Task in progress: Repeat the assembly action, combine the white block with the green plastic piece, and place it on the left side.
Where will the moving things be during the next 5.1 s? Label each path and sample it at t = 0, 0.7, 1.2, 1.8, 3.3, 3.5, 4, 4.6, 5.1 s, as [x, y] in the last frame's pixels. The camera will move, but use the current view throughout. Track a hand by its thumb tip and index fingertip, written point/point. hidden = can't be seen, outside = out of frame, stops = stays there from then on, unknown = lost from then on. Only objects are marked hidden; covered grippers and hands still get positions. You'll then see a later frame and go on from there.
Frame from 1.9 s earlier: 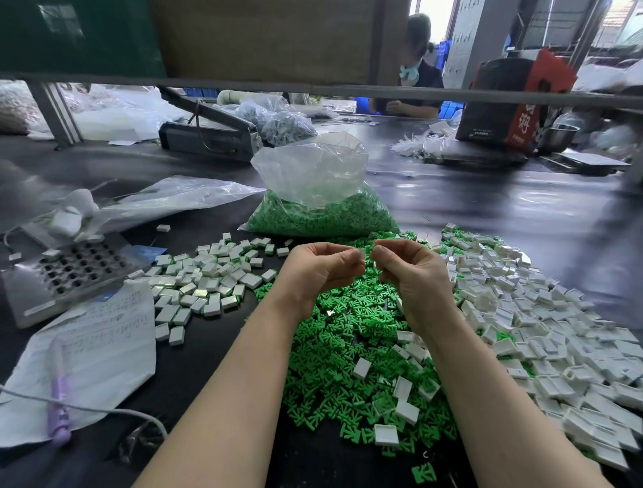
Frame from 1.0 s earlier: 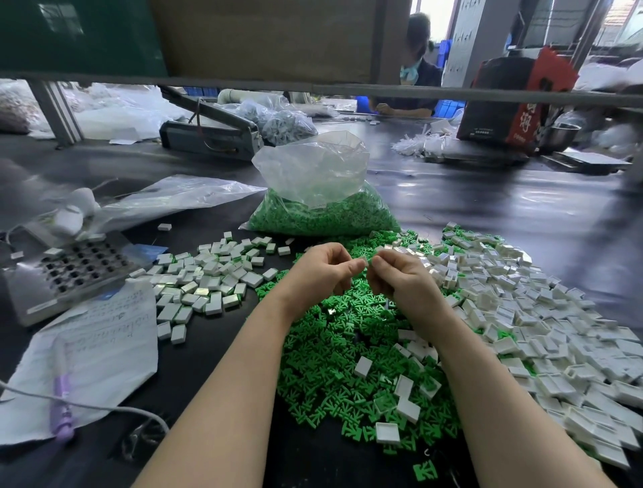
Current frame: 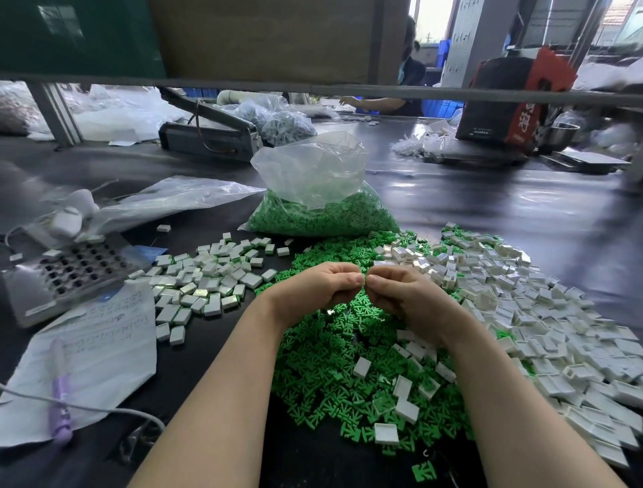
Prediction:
white plastic block: hidden hidden [364, 259] [372, 259] hidden hidden [377, 253] [268, 262] [264, 268]
green plastic piece: [365, 269] [366, 262] [367, 258] [375, 259] hidden hidden [379, 251] hidden hidden
left hand: [364, 279]/[360, 290] [358, 280]/[358, 293] [365, 264]/[364, 258] [369, 260]/[373, 263] [377, 257]/[375, 266] [377, 259]/[374, 268] [370, 256]/[374, 260] [274, 259]/[264, 259] [367, 359]/[368, 339]
right hand: [362, 282]/[368, 294] [353, 282]/[360, 298] [379, 241]/[353, 287] [378, 241]/[346, 262] [372, 249]/[349, 258] [372, 249]/[350, 259] [383, 240]/[355, 272] [383, 250]/[378, 264] [382, 262]/[381, 266]

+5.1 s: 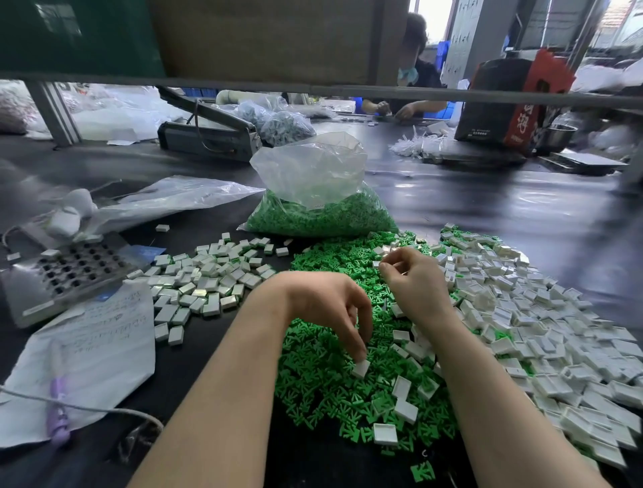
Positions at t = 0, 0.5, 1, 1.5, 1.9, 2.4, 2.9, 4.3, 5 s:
white plastic block: [361, 368] [353, 311] [345, 257] [337, 246] [347, 250] [354, 252] [361, 254] [358, 263] hidden
green plastic piece: hidden hidden hidden hidden [368, 265] [381, 249] [370, 252] [363, 264] [360, 266]
left hand: [365, 359]/[367, 340] [373, 349]/[370, 338] [349, 264]/[352, 249] [341, 249]/[338, 245] [349, 257]/[342, 253] [359, 259]/[354, 246] [368, 257]/[361, 253] [358, 262]/[353, 273] [356, 279]/[352, 293]
right hand: [380, 262]/[380, 266] [380, 264]/[381, 268] [354, 288]/[351, 284] [361, 288]/[360, 287] [373, 262]/[368, 260] [381, 249]/[380, 245] [376, 247]/[377, 245] [368, 260]/[366, 283] [357, 279]/[365, 301]

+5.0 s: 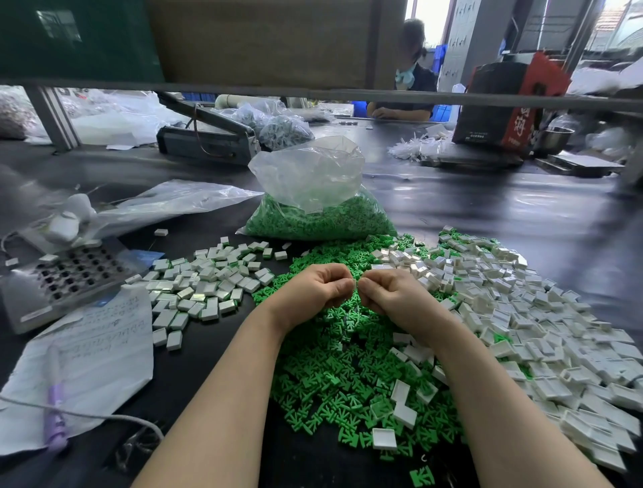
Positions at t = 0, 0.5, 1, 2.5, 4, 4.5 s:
left hand: [354, 282]/[351, 297] [355, 275]/[357, 275] [362, 271]/[365, 272] [365, 268]/[370, 273] [373, 268]/[384, 276] [373, 267]/[384, 278]
right hand: [356, 283]/[363, 304] [357, 272]/[361, 295] [373, 252]/[352, 290] [367, 260]/[346, 275] [364, 264]/[343, 268] [364, 263]/[343, 262]

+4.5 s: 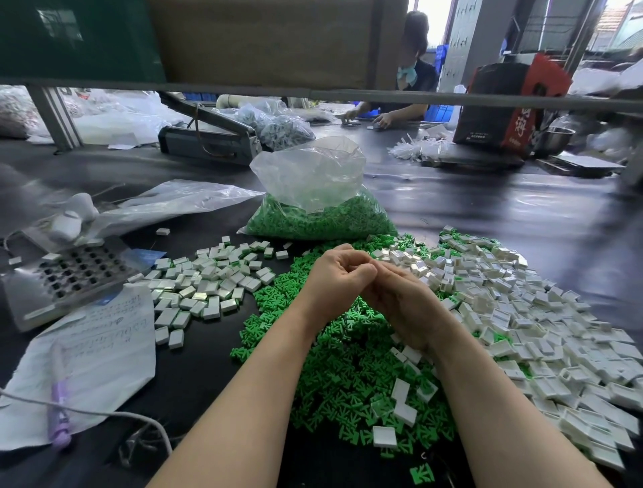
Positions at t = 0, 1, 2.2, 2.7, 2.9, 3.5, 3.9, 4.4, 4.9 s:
left hand: [374, 267]/[385, 278] [377, 267]/[389, 270] [376, 269]/[383, 279] [364, 269]/[364, 282] [366, 262]/[366, 283] [368, 262]/[371, 270] [370, 261]/[375, 254] [375, 261]/[382, 263] [380, 262]/[386, 268]
right hand: [365, 263]/[344, 262] [383, 246]/[354, 272] [381, 245]/[356, 276] [368, 261]/[369, 282] [371, 259]/[368, 278] [371, 256]/[367, 273] [384, 241]/[355, 289] [384, 245]/[365, 278] [376, 250]/[351, 267]

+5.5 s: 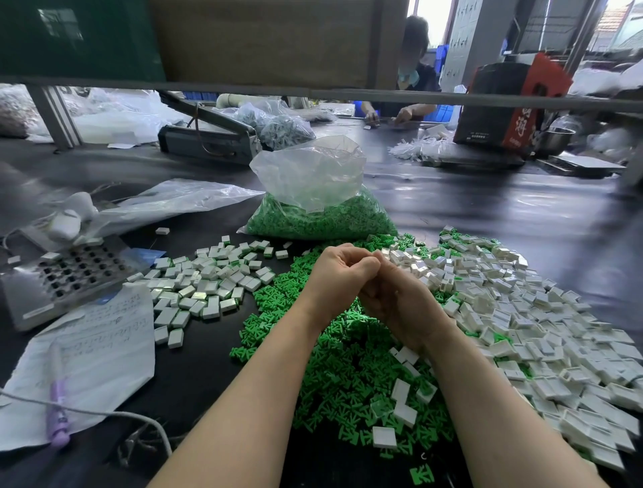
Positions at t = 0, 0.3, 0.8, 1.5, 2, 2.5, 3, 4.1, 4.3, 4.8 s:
white plastic block: hidden hidden [373, 260] [367, 259] [372, 266] [375, 257] [368, 254] [381, 258] [385, 256] [378, 260]
green plastic piece: hidden hidden hidden [372, 257] [375, 257] [378, 257] [379, 248] [383, 259] [387, 257] [380, 260]
left hand: [377, 264]/[384, 280] [375, 264]/[384, 279] [369, 260]/[380, 263] [367, 263]/[368, 257] [372, 269]/[374, 259] [373, 266]/[372, 253] [364, 256]/[362, 251] [376, 262]/[376, 259] [380, 261]/[382, 257] [374, 261]/[383, 261]
right hand: [371, 253]/[343, 267] [371, 253]/[348, 261] [378, 245]/[369, 287] [375, 253]/[372, 275] [376, 248]/[364, 285] [391, 237]/[367, 278] [367, 258]/[366, 252] [391, 237]/[365, 280] [393, 236]/[371, 274] [386, 240]/[367, 277]

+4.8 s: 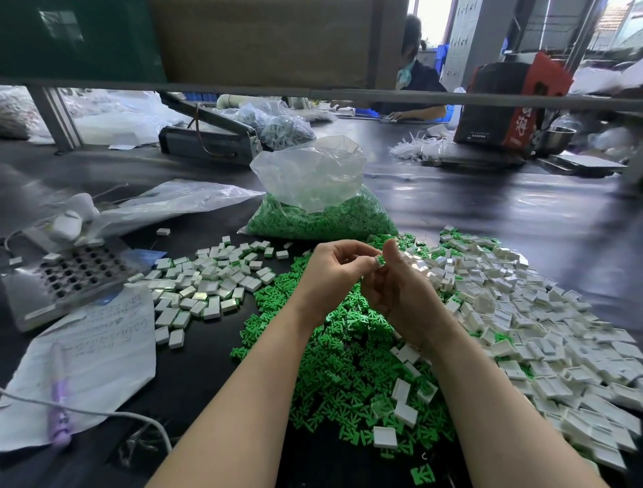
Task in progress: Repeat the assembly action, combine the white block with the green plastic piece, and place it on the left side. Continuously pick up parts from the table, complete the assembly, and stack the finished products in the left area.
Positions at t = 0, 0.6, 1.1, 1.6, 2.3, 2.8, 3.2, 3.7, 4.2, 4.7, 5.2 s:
white plastic block: [379, 260] hidden hidden hidden hidden hidden hidden [370, 271] [359, 253] hidden hidden
green plastic piece: [381, 260] hidden hidden hidden hidden hidden hidden [373, 264] [362, 251] hidden hidden
left hand: [374, 261]/[383, 260] [375, 266]/[389, 274] [376, 266]/[390, 278] [374, 264]/[390, 277] [370, 270]/[377, 285] [372, 270]/[383, 287] [369, 265]/[371, 280] [366, 264]/[381, 272] [360, 257]/[363, 253] [237, 259]/[232, 252] [309, 275]/[301, 272]
right hand: [386, 240]/[367, 277] [375, 251]/[358, 270] [372, 251]/[354, 272] [374, 247]/[351, 278] [368, 257]/[357, 282] [367, 259]/[355, 281] [369, 251]/[345, 276] [377, 250]/[355, 276] [380, 250]/[366, 275] [377, 269]/[375, 271] [398, 291]/[398, 278]

